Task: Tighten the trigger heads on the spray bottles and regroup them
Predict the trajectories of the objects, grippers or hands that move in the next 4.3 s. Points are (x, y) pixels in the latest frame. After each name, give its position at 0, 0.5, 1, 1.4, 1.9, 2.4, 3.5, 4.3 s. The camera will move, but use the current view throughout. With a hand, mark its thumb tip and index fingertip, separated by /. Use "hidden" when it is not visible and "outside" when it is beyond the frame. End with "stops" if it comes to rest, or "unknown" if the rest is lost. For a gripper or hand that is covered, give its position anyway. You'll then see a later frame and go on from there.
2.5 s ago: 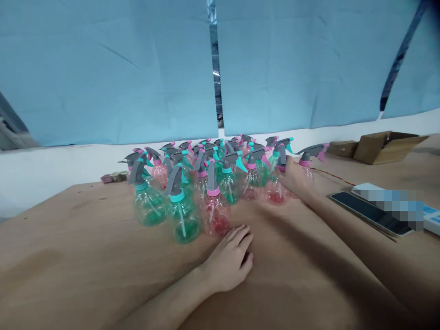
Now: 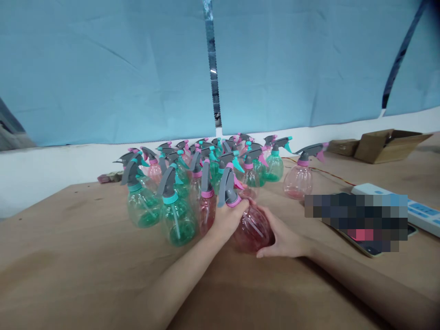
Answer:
pink spray bottle: (246, 218) (246, 219) (246, 218) (254, 218) (271, 192) (279, 182) (274, 177) (274, 177)
left hand: (249, 201)/(249, 192) (250, 200)/(250, 190) (250, 200)/(250, 194) (261, 204)/(255, 192) (251, 243)/(245, 221) (252, 243)/(250, 223) (263, 262)/(257, 231) unknown
right hand: (257, 258)/(250, 206) (257, 259)/(250, 206) (256, 257)/(250, 206) (253, 247)/(253, 197) (261, 212)/(274, 182) (270, 198)/(286, 177) (264, 213)/(261, 207) (255, 249)/(242, 224)

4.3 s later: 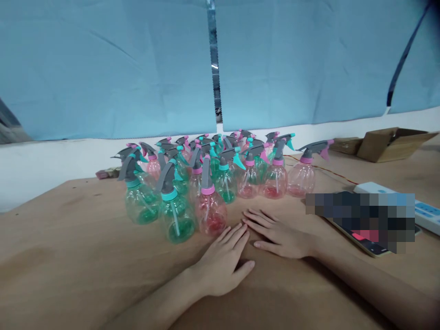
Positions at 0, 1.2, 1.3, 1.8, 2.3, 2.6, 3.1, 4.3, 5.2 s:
pink spray bottle: (248, 177) (248, 177) (248, 177) (249, 177) (253, 185) (256, 206) (252, 214) (249, 220) (248, 219)
right hand: (255, 247)/(242, 221) (261, 218)/(253, 216) (263, 207)/(256, 201) (248, 165)/(252, 163) (256, 171)/(258, 171) (257, 194)/(257, 184) (247, 239)/(251, 197) (250, 250)/(252, 198) (250, 249)/(253, 197)

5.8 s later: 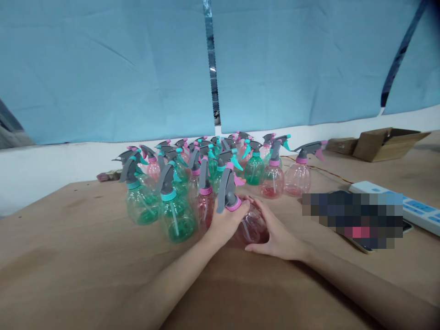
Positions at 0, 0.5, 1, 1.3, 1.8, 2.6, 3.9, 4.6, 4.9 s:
pink spray bottle: (245, 217) (247, 219) (256, 197) (255, 189) (252, 186) (249, 179) stops
left hand: (248, 202)/(250, 201) (256, 205)/(250, 192) (250, 224)/(243, 198) (255, 229)/(243, 201) (257, 227)/(250, 202) (256, 227)/(247, 207) (249, 265)/(246, 234) (249, 266)/(249, 239) (248, 266)/(250, 239)
right hand: (247, 248)/(249, 197) (247, 246)/(250, 195) (251, 216)/(265, 184) (258, 208)/(263, 184) (263, 209)/(261, 194) (258, 218)/(253, 195) (254, 244)/(245, 224) (259, 239)/(249, 229) (263, 224)/(254, 219)

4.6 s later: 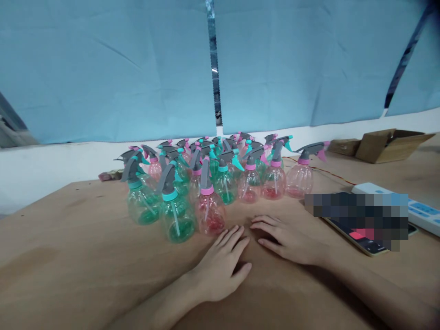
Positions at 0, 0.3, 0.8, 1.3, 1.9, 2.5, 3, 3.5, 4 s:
green spray bottle: (225, 182) (225, 182) (225, 182) (226, 181) (239, 192) (248, 202) (245, 206) (247, 206) (247, 210)
left hand: (250, 267)/(251, 240) (250, 267)/(251, 240) (241, 253)/(240, 229) (240, 252)/(240, 228) (241, 251)/(241, 227) (238, 246)/(232, 211) (237, 244)/(232, 212) (236, 244)/(232, 211) (255, 200)/(249, 190)
right hand: (260, 240)/(250, 230) (265, 225)/(255, 220) (245, 190)/(247, 178) (235, 166)/(232, 168) (255, 178)/(251, 178) (266, 176)/(260, 180) (250, 224)/(249, 192) (249, 233)/(249, 192) (264, 240)/(246, 193)

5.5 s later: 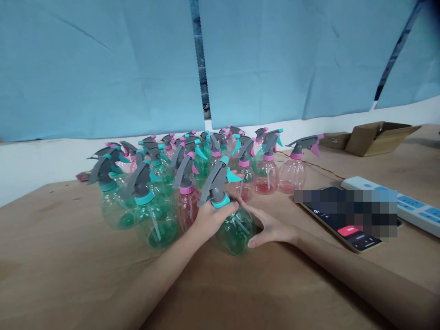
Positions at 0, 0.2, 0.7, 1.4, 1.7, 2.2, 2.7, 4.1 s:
green spray bottle: (230, 220) (231, 221) (229, 222) (229, 223) (229, 223) (233, 206) (227, 198) (212, 184)
left hand: (238, 205)/(242, 205) (238, 205)/(242, 204) (238, 203)/(247, 202) (237, 205)/(242, 205) (240, 205)/(245, 205) (234, 231)/(222, 202) (233, 259)/(229, 224) (243, 261)/(236, 231)
right hand: (250, 251)/(229, 200) (249, 251)/(230, 200) (249, 250)/(228, 202) (250, 250)/(230, 199) (249, 249)/(230, 200) (239, 233)/(235, 193) (238, 216)/(244, 203) (233, 222)/(225, 205)

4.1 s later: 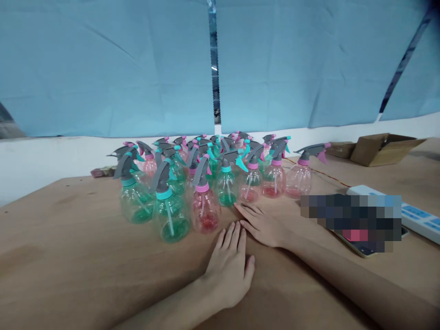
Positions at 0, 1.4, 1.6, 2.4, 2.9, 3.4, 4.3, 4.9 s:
pink spray bottle: (205, 205) (205, 205) (205, 205) (206, 205) (224, 218) (233, 226) (231, 229) (230, 227)
left hand: (252, 258)/(245, 230) (250, 261)/(253, 243) (248, 261)/(251, 254) (214, 192)/(191, 170) (226, 200)/(222, 191) (227, 203)/(224, 194) (233, 209)/(236, 201) (232, 206)/(234, 192)
right hand: (242, 221)/(234, 205) (249, 228)/(238, 216) (249, 228)/(239, 221) (250, 227)/(242, 227) (250, 247)/(239, 210) (257, 267)/(236, 212) (253, 269)/(235, 210) (252, 268)/(233, 213)

